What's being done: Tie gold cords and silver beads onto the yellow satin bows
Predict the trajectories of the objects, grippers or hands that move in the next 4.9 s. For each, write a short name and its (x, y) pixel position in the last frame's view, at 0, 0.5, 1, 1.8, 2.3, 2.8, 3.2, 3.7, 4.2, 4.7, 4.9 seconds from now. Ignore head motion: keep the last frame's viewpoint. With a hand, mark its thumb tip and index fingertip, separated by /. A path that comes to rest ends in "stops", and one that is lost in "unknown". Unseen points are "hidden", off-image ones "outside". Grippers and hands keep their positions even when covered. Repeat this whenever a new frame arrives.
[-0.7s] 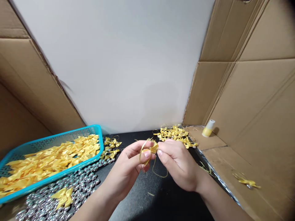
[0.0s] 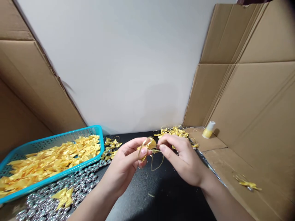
yellow satin bow: (151, 144) (152, 143) (149, 141) (146, 137) (148, 139) (148, 139) (151, 141) (153, 143) (154, 145) (152, 146) (152, 146)
gold cord: (153, 167) (153, 163) (151, 158) (151, 142) (164, 138) (181, 133) (197, 131) (179, 148) (171, 157) (157, 164) (158, 165)
left hand: (150, 148)/(148, 141) (152, 147)/(149, 140) (150, 144)/(140, 144) (146, 139)/(136, 143) (146, 142)/(143, 145) (147, 142)/(145, 142) (149, 144)/(148, 143) (153, 146)/(152, 145) (152, 142)/(153, 140) (148, 142)/(152, 143) (147, 141)/(151, 143)
right hand: (159, 146)/(161, 156) (157, 146)/(156, 153) (157, 146)/(155, 147) (160, 147)/(156, 151) (199, 133)/(203, 134) (234, 124)/(240, 124) (266, 111)/(285, 117) (236, 114)/(234, 116) (187, 137)/(182, 132) (158, 150)/(156, 155) (159, 152)/(157, 158)

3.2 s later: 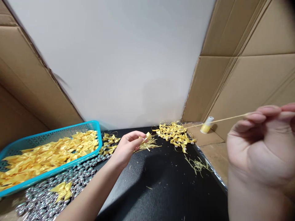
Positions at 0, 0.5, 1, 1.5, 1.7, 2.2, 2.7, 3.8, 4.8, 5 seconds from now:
yellow satin bow: (148, 136) (151, 138) (152, 140) (149, 141) (149, 141) (151, 141) (151, 139) (150, 138) stops
gold cord: (196, 126) (177, 142) (169, 151) (154, 159) (156, 160) (156, 160) (154, 158) (152, 158) (151, 160) (150, 160)
left hand: (147, 139)/(145, 138) (151, 141)/(150, 140) (150, 137)/(151, 136) (145, 137)/(149, 138) (144, 136)/(149, 138) (147, 140)/(151, 139) (148, 142)/(149, 139) (148, 141)/(143, 141) (141, 143)/(143, 141) (140, 142)/(143, 141)
right hand: (269, 104)/(290, 110) (237, 107)/(235, 110) (185, 131)/(180, 127) (156, 144)/(153, 150) (156, 147)/(155, 153) (158, 146)/(156, 153) (157, 144)/(155, 149) (153, 144)/(153, 148) (150, 144)/(151, 147) (150, 144)/(152, 148)

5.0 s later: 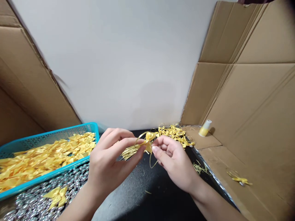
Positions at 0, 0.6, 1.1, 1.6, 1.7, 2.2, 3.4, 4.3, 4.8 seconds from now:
gold cord: (151, 163) (151, 164) (151, 167) (151, 168) (151, 168) (142, 131) (144, 140) (148, 153) (149, 139)
left hand: (141, 144)/(145, 144) (140, 143)/(140, 147) (140, 143)/(141, 148) (141, 144)/(142, 148) (142, 144)/(143, 150) (145, 144)/(143, 155) (144, 140)/(144, 149) (145, 141)/(141, 153) (149, 144)/(149, 151)
right hand: (150, 147)/(152, 151) (149, 148)/(151, 151) (149, 148)/(151, 152) (148, 148)/(149, 152) (148, 148)/(149, 151) (149, 144)/(148, 148) (149, 144)/(150, 153) (157, 143)/(153, 142) (153, 142)/(150, 145)

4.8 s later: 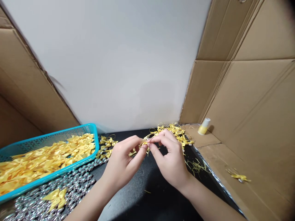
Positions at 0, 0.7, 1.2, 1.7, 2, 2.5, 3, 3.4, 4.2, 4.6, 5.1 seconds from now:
yellow satin bow: (147, 144) (146, 145) (148, 148) (148, 144) (147, 141) (146, 138) (144, 138) (145, 139) (149, 144) (150, 146) (149, 148)
gold cord: (147, 139) (146, 137) (149, 155) (151, 138) (155, 135) (160, 134) (170, 130) (179, 125) (180, 125) (182, 127) (180, 130)
left hand: (146, 145)/(147, 151) (146, 142)/(144, 148) (151, 143)/(147, 153) (149, 142)/(145, 149) (147, 140)/(143, 149) (145, 139)/(142, 146) (143, 139)/(140, 145) (144, 139)/(141, 145) (147, 145)/(143, 151) (149, 146)/(145, 153) (149, 147)/(145, 155)
right hand: (150, 142)/(147, 145) (151, 138)/(149, 141) (153, 138)/(151, 138) (157, 135)/(156, 136) (162, 130)/(163, 128) (173, 128)/(174, 125) (196, 123)/(200, 118) (209, 116)/(216, 109) (201, 111)/(203, 109) (203, 114)/(209, 112) (202, 117)/(207, 115)

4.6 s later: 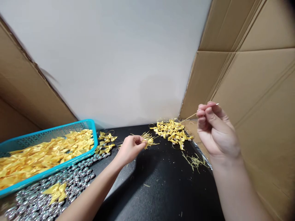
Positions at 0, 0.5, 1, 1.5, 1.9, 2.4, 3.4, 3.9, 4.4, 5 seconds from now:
yellow satin bow: (149, 141) (148, 143) (147, 162) (146, 165) (147, 163) (148, 165) (145, 161) (145, 163) (145, 163) (144, 166)
gold cord: (182, 122) (179, 125) (172, 162) (165, 183) (165, 195) (159, 201) (152, 168) (156, 166) (157, 167) (154, 171)
left hand: (148, 142)/(144, 148) (148, 143)/(143, 150) (148, 160)/(145, 169) (146, 161)/(143, 174) (145, 161)/(147, 169) (145, 163)/(146, 170) (141, 162)/(138, 170) (141, 161)/(138, 169) (142, 161)/(139, 168) (139, 163)/(133, 165)
right hand: (205, 108)/(212, 105) (204, 111)/(209, 109) (197, 151)/(194, 151) (186, 194)/(186, 198) outside (169, 172)/(168, 173) (154, 172)/(160, 182) (162, 158)/(171, 169) (163, 165)/(179, 173) (161, 162)/(176, 171)

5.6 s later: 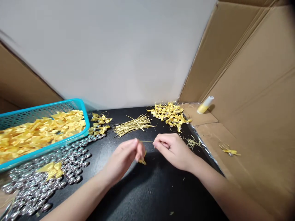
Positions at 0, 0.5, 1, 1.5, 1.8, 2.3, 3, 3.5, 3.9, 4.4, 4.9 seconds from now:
yellow satin bow: (142, 160) (152, 159) (148, 156) (146, 161) (146, 163) (146, 167) (145, 173) (146, 167) (146, 162) (147, 157) (139, 152)
gold cord: (147, 142) (150, 147) (145, 145) (144, 150) (144, 151) (144, 147) hidden hidden (143, 152) (146, 149) (143, 145)
left hand: (141, 141)/(145, 157) (150, 149)/(148, 166) (143, 144)/(141, 160) (145, 152)/(139, 170) (143, 151)/(137, 170) (142, 146)/(136, 160) (143, 158)/(135, 169) (144, 152)/(142, 169) (148, 178)/(156, 155) (138, 167)/(145, 139) (137, 145)/(144, 138)
right hand: (153, 146)/(158, 155) (154, 138)/(151, 138) (148, 147)/(144, 148) (146, 153)/(139, 153) (146, 150)/(142, 145) (148, 148)/(145, 145) (140, 163)/(139, 161) (141, 159)/(141, 153) (146, 149)/(147, 152) (147, 144)/(148, 146) (148, 140)/(150, 142)

